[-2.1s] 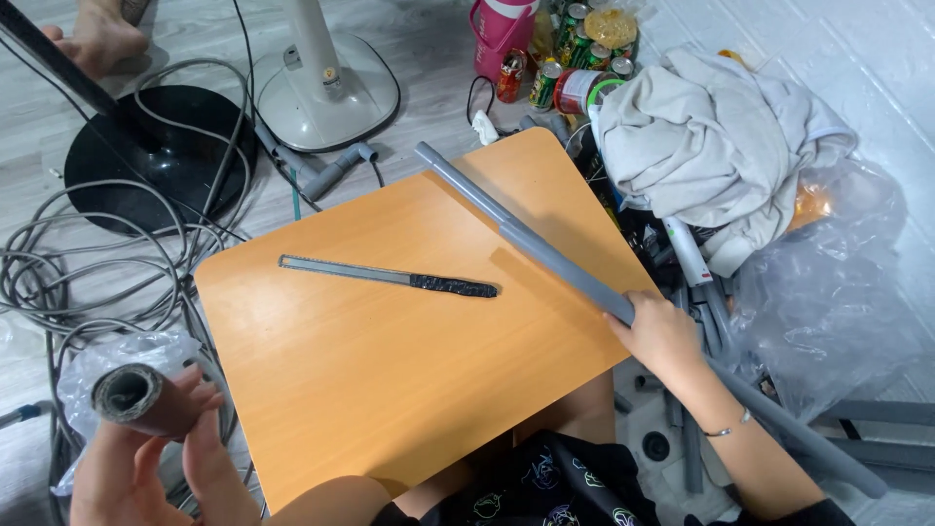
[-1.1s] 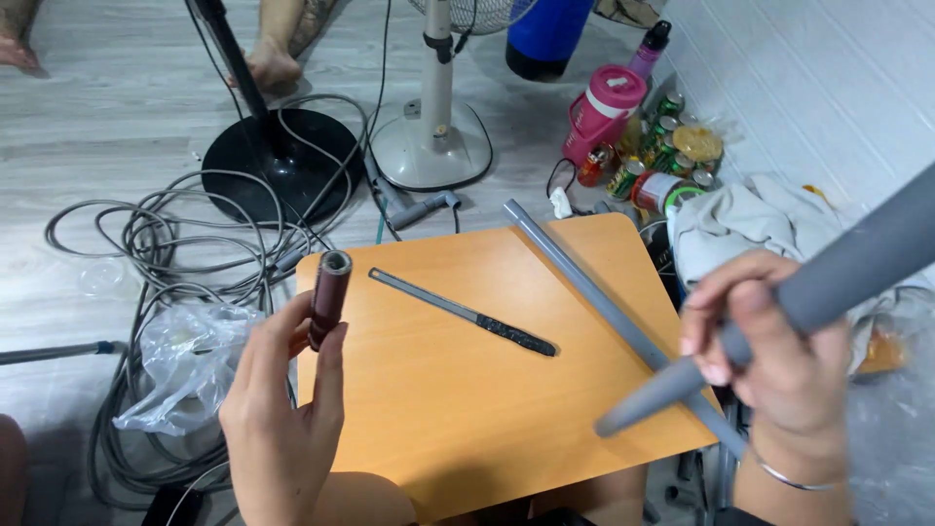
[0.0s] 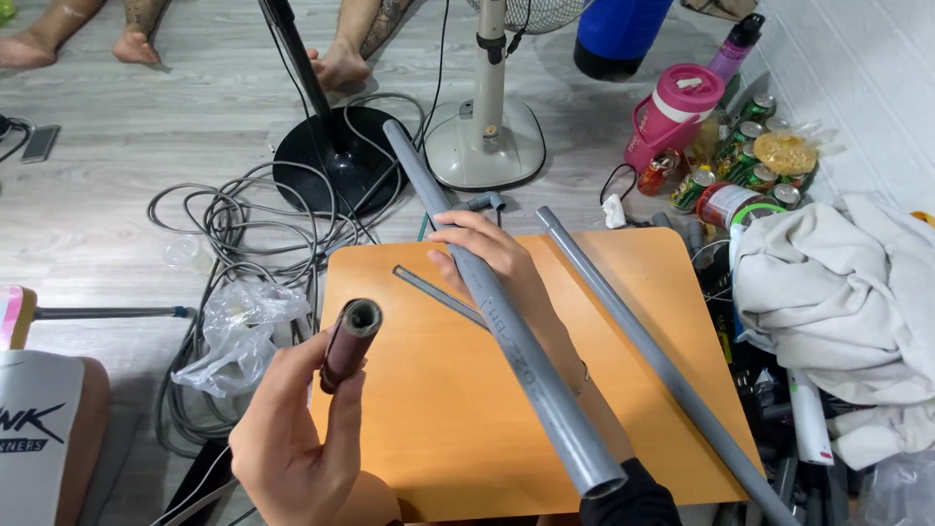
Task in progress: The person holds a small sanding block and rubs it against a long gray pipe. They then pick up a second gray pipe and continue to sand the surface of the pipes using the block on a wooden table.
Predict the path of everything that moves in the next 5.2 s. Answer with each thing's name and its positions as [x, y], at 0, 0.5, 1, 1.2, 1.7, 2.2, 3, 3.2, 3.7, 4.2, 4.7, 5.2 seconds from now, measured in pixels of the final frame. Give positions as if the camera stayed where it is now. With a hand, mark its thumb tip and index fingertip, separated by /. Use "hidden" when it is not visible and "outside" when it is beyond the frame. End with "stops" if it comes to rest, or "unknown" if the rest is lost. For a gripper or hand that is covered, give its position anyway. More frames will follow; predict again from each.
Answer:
gray PVC pipe: [485, 292] [589, 263] [577, 284] [578, 283] [560, 314] [602, 332] [644, 346] [630, 350] [632, 386] [629, 386] [628, 383] [630, 354]
maroon sandpaper roll: [349, 343] [359, 379] [368, 367] [379, 362] [342, 332] [345, 324] [351, 331] [362, 338] [319, 316] [338, 318] [349, 310] [362, 305]
left hand: [359, 381]/[332, 339] [348, 402]/[320, 359] [359, 391]/[327, 346] [358, 388]/[323, 342] [351, 376]/[317, 328] [366, 351]/[330, 320] [352, 380]/[344, 305] [402, 379]/[310, 312] [332, 358]/[306, 289] [354, 359]/[351, 308] [399, 306]/[368, 287] [403, 291]/[383, 273]
right hand: [434, 259]/[437, 240] [563, 223]/[566, 209] [561, 258]/[554, 237] [559, 264]/[548, 241] [560, 313]/[539, 276] [579, 333]/[582, 292] [583, 353]/[606, 289] [576, 370]/[592, 308] [578, 416]/[565, 352] [575, 409]/[563, 348] [567, 403]/[556, 345] [566, 377]/[549, 318]

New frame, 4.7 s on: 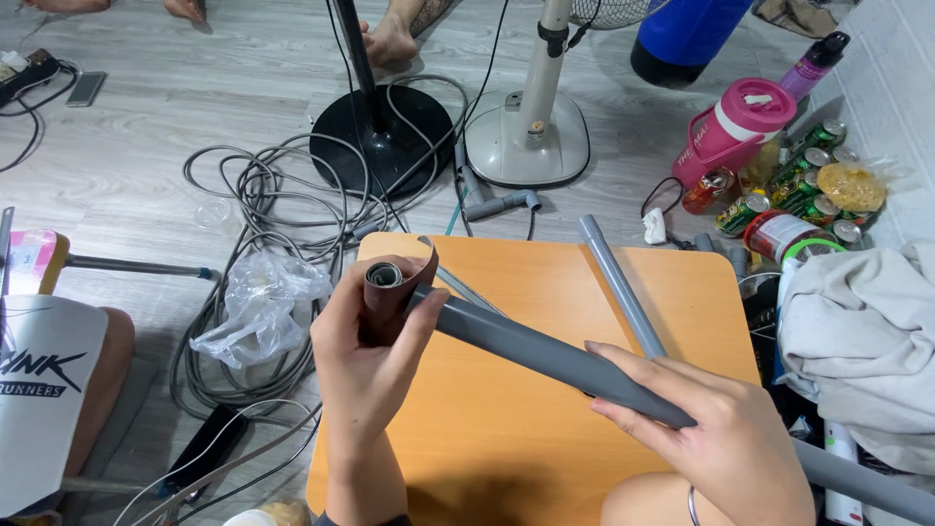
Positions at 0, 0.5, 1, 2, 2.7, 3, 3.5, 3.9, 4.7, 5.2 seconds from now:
gray PVC pipe: [672, 406] [680, 376] [682, 389] [640, 319] [716, 245] [632, 205] [684, 260] [660, 234] [692, 273] [691, 274]
maroon sandpaper roll: [392, 297] [405, 292] [415, 306] [445, 277] [479, 301] [516, 321] [515, 320] [515, 317] [516, 322] [540, 352]
left hand: [443, 297]/[414, 274] [447, 282]/[429, 262] [456, 337]/[420, 266] [476, 317]/[480, 282] [509, 316]/[505, 289] [529, 332]/[521, 284] [529, 343]/[514, 291] [527, 341]/[522, 296] [495, 302]/[506, 287] [520, 322]/[533, 308]
right hand: [603, 418]/[597, 356] [605, 391]/[595, 327] [619, 406]/[604, 346] [569, 340]/[593, 334] [621, 231]/[605, 261] [556, 237]/[556, 263] [544, 264]/[547, 301] [552, 259]/[557, 300] [571, 258]/[566, 299] [570, 273]/[575, 320]

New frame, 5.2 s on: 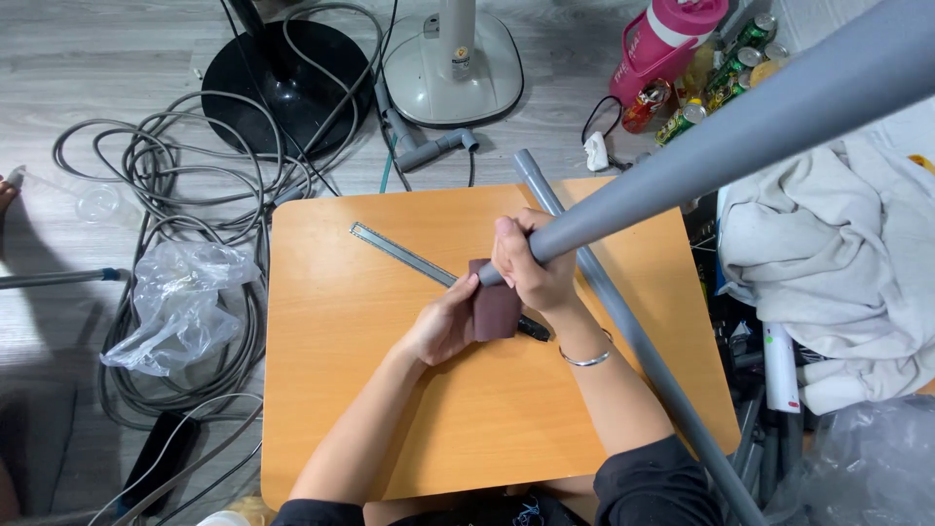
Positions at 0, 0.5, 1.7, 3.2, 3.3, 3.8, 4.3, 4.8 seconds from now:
gray PVC pipe: [621, 202] [657, 225] [547, 170] [579, 146] [561, 144] [571, 144] [687, 193] [664, 190]
maroon sandpaper roll: [494, 302] [441, 275] [467, 287] [490, 299] [489, 297] [481, 307] [479, 298] [485, 295]
left hand: [469, 276]/[483, 260] [425, 253]/[441, 236] [451, 265]/[464, 250] [505, 283]/[513, 283] [501, 278]/[508, 281] [499, 297]/[508, 286] [495, 314]/[471, 235] [495, 313]/[489, 274]
right hand: [501, 218]/[512, 266] [559, 223]/[555, 265] [492, 194]/[495, 242] [709, 333]/[886, 88] [662, 297]/[864, 90] [488, 260]/[508, 212] [566, 232]/[586, 224] [560, 238]/[580, 229]

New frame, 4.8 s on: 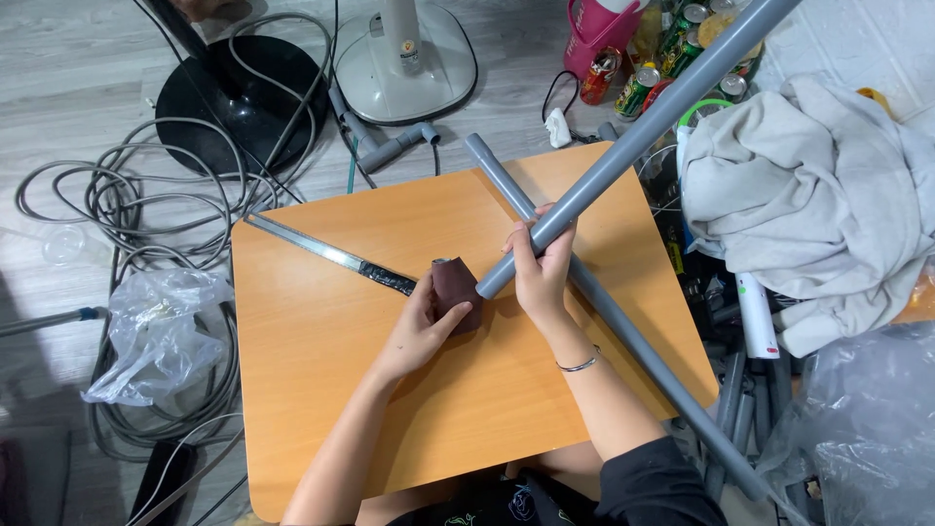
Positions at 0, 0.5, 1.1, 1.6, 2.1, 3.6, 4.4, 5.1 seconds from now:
gray PVC pipe: [611, 164] [594, 173] [571, 165] [537, 188] [535, 188] [460, 130] [457, 147] [462, 119]
maroon sandpaper roll: [456, 292] [463, 303] [437, 311] [418, 316] [415, 314] [410, 297] [385, 312] [385, 310]
left hand: [468, 309]/[457, 271] [487, 320]/[475, 253] [433, 330]/[397, 259] [401, 329]/[356, 285] [455, 325]/[461, 280] [454, 286]/[439, 263] [463, 300]/[431, 243] [470, 301]/[435, 250]
right hand: [517, 225]/[535, 214] [499, 244]/[516, 231] [476, 254]/[492, 239] [473, 251]/[491, 238] [470, 252]/[490, 237] [424, 254]/[453, 249] [430, 247]/[450, 239] [427, 251]/[450, 242]

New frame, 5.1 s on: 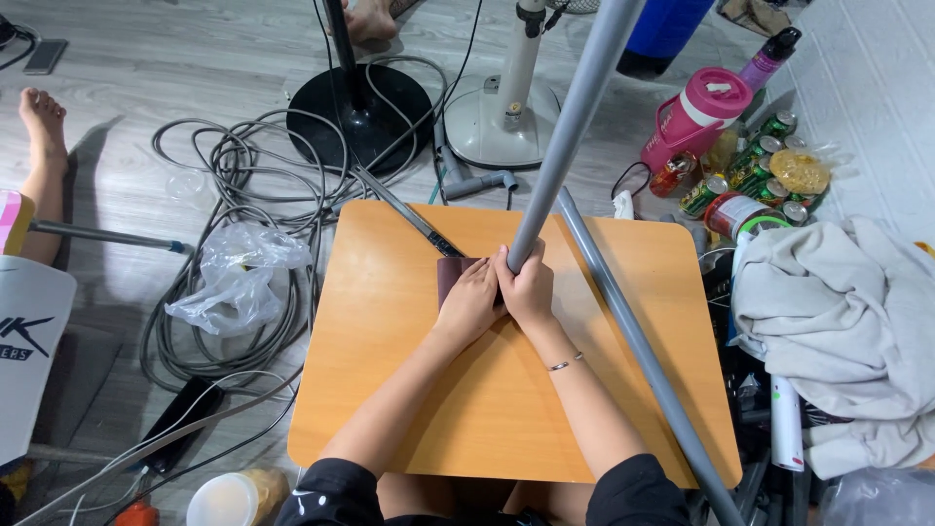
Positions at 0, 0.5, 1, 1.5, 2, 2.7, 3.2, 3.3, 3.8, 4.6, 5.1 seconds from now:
gray PVC pipe: [565, 146] [565, 149] [518, 173] [389, 159] [429, 162] [619, 159] [617, 163] [615, 164] [630, 172] [612, 170] [582, 135]
maroon sandpaper roll: [459, 281] [456, 286] [471, 297] [451, 295] [453, 288] [482, 294] [487, 308] [487, 308] [487, 308] [507, 308] [483, 280]
saw blade with black taped handle: [416, 219] [416, 219] [416, 219] [416, 219] [416, 219] [416, 219] [444, 210] [438, 205] [391, 216] [370, 271] [370, 271]
left hand: [515, 309]/[497, 254] [514, 310]/[495, 260] [536, 324]/[509, 271] [522, 323]/[510, 276] [536, 318]/[506, 287] [503, 311]/[478, 232] [459, 256]/[443, 230] [456, 260]/[439, 243] [411, 245]/[406, 251] [513, 343]/[490, 275] [523, 319]/[508, 254]
right hand: [498, 249]/[519, 247] [499, 258]/[517, 251] [536, 280]/[532, 262] [394, 212]/[402, 209] [464, 253]/[460, 239] [520, 265]/[539, 259] [523, 267]/[536, 266] [526, 268]/[538, 268] [537, 277]/[549, 279] [531, 273]/[547, 276] [508, 233]/[530, 233]

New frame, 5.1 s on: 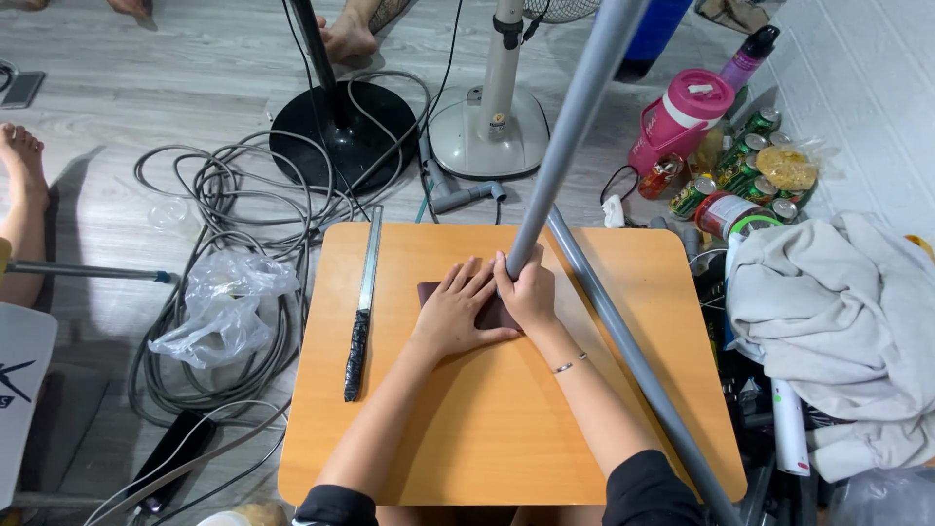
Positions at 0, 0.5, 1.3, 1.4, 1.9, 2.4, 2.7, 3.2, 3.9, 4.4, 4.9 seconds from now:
gray PVC pipe: [562, 153] [513, 142] [498, 167] [511, 163] [531, 166] [522, 161] [545, 172] [491, 166] [530, 157] [488, 160] [511, 159]
maroon sandpaper roll: [470, 307] [462, 272] stops
left hand: [516, 339]/[497, 274] [503, 302]/[484, 250] [505, 298]/[481, 241] stops
right hand: [495, 254]/[517, 253] [476, 230]/[497, 234] [473, 241]/[493, 238] [474, 240]/[494, 237] [487, 254]/[503, 246] [482, 258]/[498, 250] [474, 254]/[496, 253] [472, 244]/[484, 250] [476, 237]/[493, 249] [466, 246]/[481, 256] [478, 243]/[488, 257]

